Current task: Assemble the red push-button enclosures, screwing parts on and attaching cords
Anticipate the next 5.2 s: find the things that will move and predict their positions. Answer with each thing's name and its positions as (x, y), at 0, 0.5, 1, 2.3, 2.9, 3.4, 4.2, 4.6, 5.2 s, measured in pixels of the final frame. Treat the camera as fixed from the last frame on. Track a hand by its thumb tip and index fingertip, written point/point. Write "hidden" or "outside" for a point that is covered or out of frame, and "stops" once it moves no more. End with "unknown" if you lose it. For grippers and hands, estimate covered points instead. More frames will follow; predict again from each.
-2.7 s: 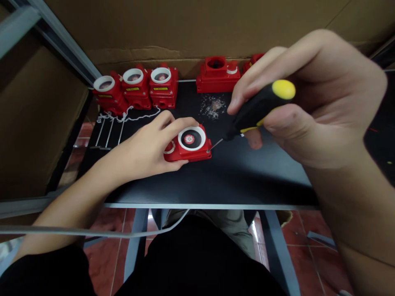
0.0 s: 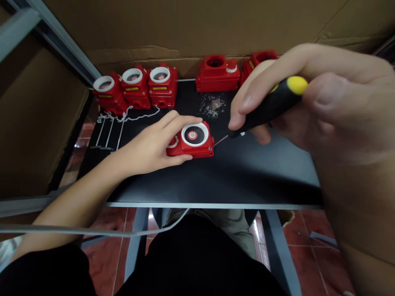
black and yellow screwdriver: (262, 109) (255, 109) (255, 110) (253, 115) (258, 112) (260, 112) (252, 119) (246, 117) (249, 108)

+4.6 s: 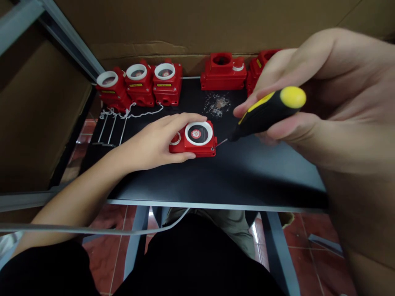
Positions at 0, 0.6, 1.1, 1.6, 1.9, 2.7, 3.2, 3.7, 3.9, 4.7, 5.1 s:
black and yellow screwdriver: (260, 116) (264, 107) (261, 113) (262, 108) (263, 104) (268, 111) (267, 107) (268, 97) (268, 96) (266, 118) (259, 116)
right hand: (253, 136)/(274, 105) (269, 122)/(262, 80) (242, 142)/(269, 99) (221, 138)/(246, 102) (222, 145)/(253, 96) (226, 151)/(268, 106) (262, 111)/(254, 81) (256, 95)/(263, 65) (264, 92)/(273, 63) (268, 133)/(256, 100) (237, 144)/(288, 82)

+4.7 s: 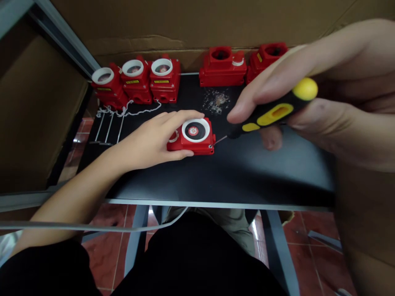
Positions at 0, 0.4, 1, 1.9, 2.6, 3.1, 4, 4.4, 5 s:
black and yellow screwdriver: (265, 114) (258, 112) (247, 109) (270, 85) outside (370, 76) (374, 62) (375, 54) (253, 120)
small silver screw: (211, 146) (211, 146) (211, 146) (212, 141) (210, 156) stops
left hand: (190, 152)/(201, 117) (189, 151)/(202, 116) (190, 151)/(203, 116) (190, 150)/(199, 112) (188, 149)/(196, 108) (188, 153)/(195, 114) (185, 151)/(195, 121) (184, 150)/(198, 121) (186, 151)/(199, 123)
right hand: (267, 130)/(254, 95) (234, 142)/(289, 73) (213, 151)/(283, 89) (253, 98)/(284, 47) unknown

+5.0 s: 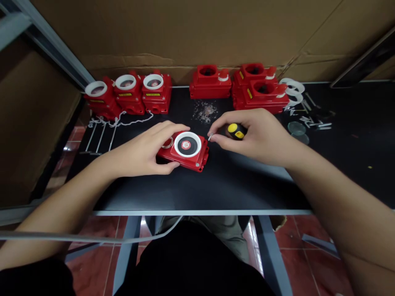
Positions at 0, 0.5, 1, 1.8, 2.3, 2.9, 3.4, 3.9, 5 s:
black and yellow screwdriver: (236, 132) (228, 144) (254, 101) (251, 99) (257, 96) (231, 85) (230, 88) (258, 107) (252, 85)
left hand: (177, 161)/(189, 133) (177, 163)/(185, 139) (180, 165)/(181, 141) (181, 168)/(179, 144) (182, 168)/(179, 144) (182, 169)/(180, 142) (185, 170)/(180, 139) (185, 169)/(182, 141) (184, 172)/(180, 139)
right hand: (210, 139)/(209, 140) (210, 144)/(204, 146) (234, 112)/(228, 97) (253, 93)/(242, 86) (260, 90)/(248, 77) (218, 97)/(209, 85) (228, 88)/(220, 76) (216, 110)/(257, 95) (268, 42)/(235, 81)

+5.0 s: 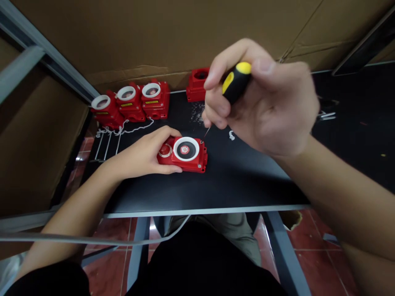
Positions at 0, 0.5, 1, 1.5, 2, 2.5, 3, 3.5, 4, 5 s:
black and yellow screwdriver: (228, 90) (218, 94) (223, 90) (214, 94) (225, 89) (220, 96) (231, 86) (222, 97) stops
right hand: (235, 54)/(214, 88) (222, 59)/(207, 86) (200, 71)/(188, 84) (212, 65)/(202, 81) (230, 42)/(213, 73) (272, 18)/(225, 98) (231, 55)/(217, 76) (212, 80)/(213, 82) (225, 39)/(217, 63) (223, 13)/(215, 61)

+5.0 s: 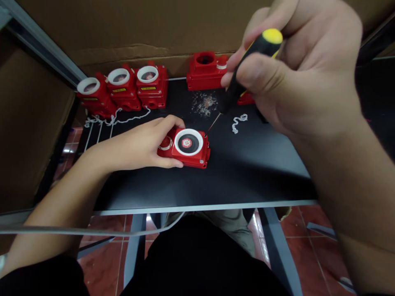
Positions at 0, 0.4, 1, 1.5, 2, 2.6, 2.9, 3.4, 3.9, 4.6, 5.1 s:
black and yellow screwdriver: (243, 76) (249, 75) (243, 75) (250, 68) (246, 77) (247, 72) (251, 73) (241, 78) (243, 69) (239, 75) (240, 74)

